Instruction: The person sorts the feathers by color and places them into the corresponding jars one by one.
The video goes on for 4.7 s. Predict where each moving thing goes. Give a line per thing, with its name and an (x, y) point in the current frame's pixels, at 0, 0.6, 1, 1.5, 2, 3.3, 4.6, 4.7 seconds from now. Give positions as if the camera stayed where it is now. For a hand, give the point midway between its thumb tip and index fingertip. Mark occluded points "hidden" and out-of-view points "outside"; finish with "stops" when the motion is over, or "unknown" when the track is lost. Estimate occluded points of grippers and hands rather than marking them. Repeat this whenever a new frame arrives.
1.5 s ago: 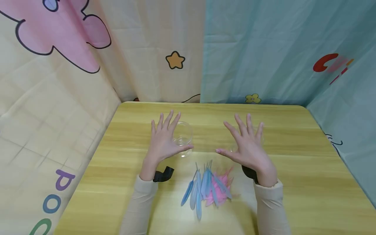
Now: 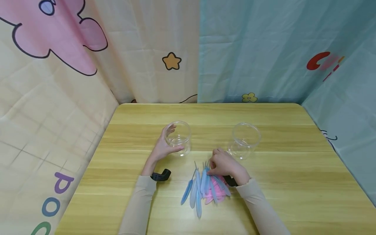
light blue feather: (222, 185) (225, 183) (215, 169) (192, 133) (183, 133) (179, 143) stops
right hand: (210, 174) (211, 172) (206, 156) (194, 121) (182, 123) (205, 169) (202, 167) (202, 166)

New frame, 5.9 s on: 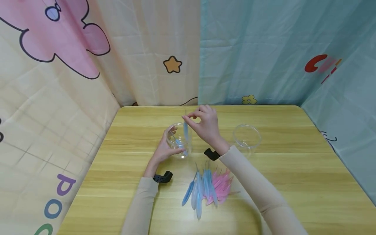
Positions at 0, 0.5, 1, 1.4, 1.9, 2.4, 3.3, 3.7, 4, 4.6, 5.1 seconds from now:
light blue feather: (186, 132) (181, 140) hidden hidden hidden hidden hidden hidden hidden hidden hidden
light blue feather: (206, 185) (206, 185) (206, 185) (206, 185) (206, 185) (208, 184) (205, 179) (204, 173) (205, 176) (205, 170) (194, 136)
right hand: (185, 119) (182, 125) (195, 137) (204, 158) (205, 171) (204, 172) (204, 165) (203, 160) (205, 164) (204, 158) (198, 124)

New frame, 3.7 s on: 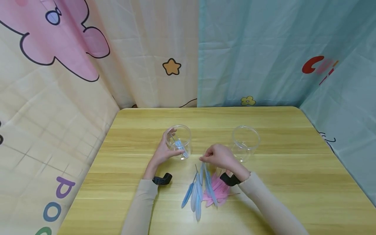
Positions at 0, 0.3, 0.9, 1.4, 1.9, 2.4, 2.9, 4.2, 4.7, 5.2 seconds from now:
light blue feather: (201, 175) (203, 178) (203, 171) (192, 137) (187, 138) hidden hidden hidden hidden hidden
long pale blue feather: (212, 193) (212, 193) (212, 193) (212, 193) (212, 193) (212, 193) (212, 193) (214, 186) (207, 176) (198, 150)
light blue feather: hidden hidden (209, 181) (209, 181) (209, 181) (209, 181) (209, 181) (219, 190) stops
right hand: (202, 162) (204, 165) (203, 159) (196, 126) (185, 126) (196, 141) (208, 166) (204, 171) (201, 161) (197, 132)

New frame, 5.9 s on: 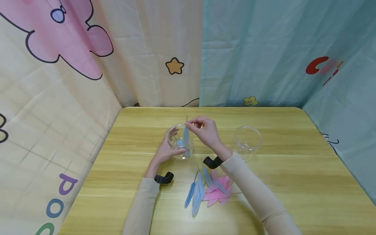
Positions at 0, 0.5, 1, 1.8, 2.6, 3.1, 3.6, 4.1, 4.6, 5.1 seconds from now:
light blue feather: (222, 189) (222, 189) (222, 189) (222, 189) (221, 188) (217, 177) (199, 139) (188, 135) hidden hidden
right hand: (186, 124) (196, 138) (212, 170) (213, 181) (213, 180) (210, 167) (198, 132) (186, 126) (193, 136) (203, 159)

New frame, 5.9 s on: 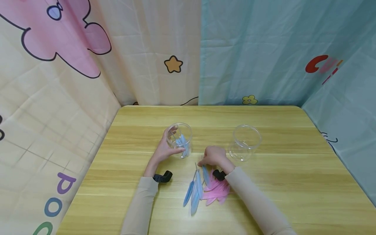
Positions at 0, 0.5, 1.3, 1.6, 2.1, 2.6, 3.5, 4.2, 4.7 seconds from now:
light blue feather: (206, 176) (207, 175) (205, 173) (201, 158) (190, 129) (183, 143) hidden hidden hidden
light blue feather: (200, 184) (200, 184) (200, 184) (200, 184) (200, 184) (200, 184) (200, 184) (201, 185) (200, 170)
darker blue feather: (189, 193) (189, 193) (189, 193) (189, 193) (189, 193) (189, 193) (189, 193) (194, 192) (196, 190)
right hand: (202, 165) (201, 167) (200, 160) (198, 143) (196, 116) (190, 130) (196, 171) (197, 172) (196, 157)

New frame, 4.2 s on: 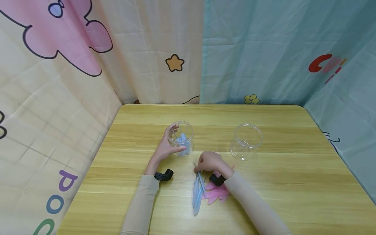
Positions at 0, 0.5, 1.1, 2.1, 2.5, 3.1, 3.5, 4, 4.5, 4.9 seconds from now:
light blue feather: (202, 184) (201, 169) (193, 135) (185, 144) hidden hidden hidden hidden hidden hidden
darker blue feather: (196, 191) (197, 189) (197, 189) (197, 189) (197, 189) (197, 189) (197, 190) (199, 189) (201, 187) (202, 184)
long pale blue feather: (197, 201) (198, 199) (198, 199) (198, 199) (198, 199) (198, 199) (198, 199) (197, 201) (204, 199) (208, 197)
pale blue feather: (196, 195) (196, 193) (196, 193) (196, 193) (196, 193) (196, 193) (196, 194) (200, 196) (203, 191) hidden
right hand: (198, 171) (198, 156) (197, 123) (193, 135) (196, 159) (197, 176) stops

